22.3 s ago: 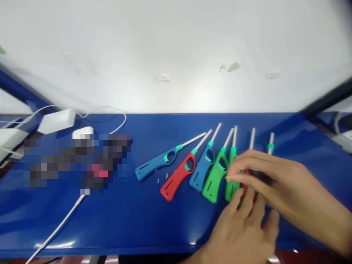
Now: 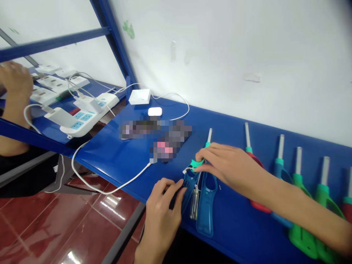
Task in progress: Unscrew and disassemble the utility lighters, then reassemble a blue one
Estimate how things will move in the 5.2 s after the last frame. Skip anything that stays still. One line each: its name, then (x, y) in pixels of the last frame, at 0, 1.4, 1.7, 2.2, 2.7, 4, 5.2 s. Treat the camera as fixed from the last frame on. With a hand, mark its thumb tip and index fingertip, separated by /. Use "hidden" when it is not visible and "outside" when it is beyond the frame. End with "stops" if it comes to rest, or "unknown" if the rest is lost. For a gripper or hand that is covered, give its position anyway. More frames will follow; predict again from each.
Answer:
blue lighter casing, front half: (186, 192) (187, 187) (215, 195) stops
metal lighter nozzle with green collar and wires: (208, 141) (219, 133) (225, 126) (226, 126) (217, 132) (226, 144) (232, 113)
clear lighter fuel tank: (195, 204) (201, 178) (210, 159) hidden hidden hidden (210, 190)
green lighter trigger: (195, 164) (192, 153) (195, 153) (198, 155) (203, 158) hidden hidden
left hand: (181, 188)/(184, 182) (180, 186)/(183, 179) (180, 173)/(182, 160) (226, 141)/(220, 163) (207, 151)/(201, 173) (211, 161)/(203, 182) (209, 141)/(232, 156)
right hand: (196, 168)/(200, 165) (243, 134)/(220, 129) (246, 128)/(227, 122) (257, 116)/(238, 112) (244, 122)/(228, 118) (272, 136)/(242, 131) (299, 182)/(282, 167)

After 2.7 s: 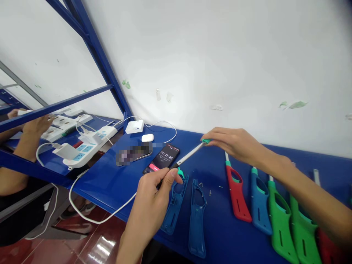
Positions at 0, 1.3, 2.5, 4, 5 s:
metal lighter nozzle with green collar and wires: (193, 152) (196, 161) (191, 139) (204, 144) (206, 149)
clear lighter fuel tank: hidden hidden (176, 194) (251, 228) (224, 207)
left hand: (178, 168)/(181, 187) (182, 175)/(181, 194) (178, 160)/(195, 169) (204, 149)/(204, 158) (223, 194)/(225, 204)
right hand: (210, 143)/(201, 140) (225, 152)/(205, 150) (220, 180)/(213, 172) (247, 233)/(240, 224) (219, 210)/(211, 208)

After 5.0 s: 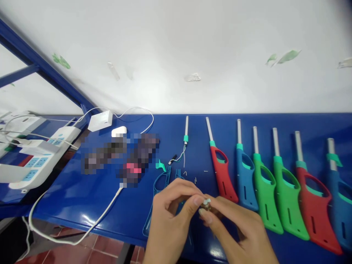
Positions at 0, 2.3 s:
right hand: (202, 209)/(194, 206) (210, 211)/(207, 209)

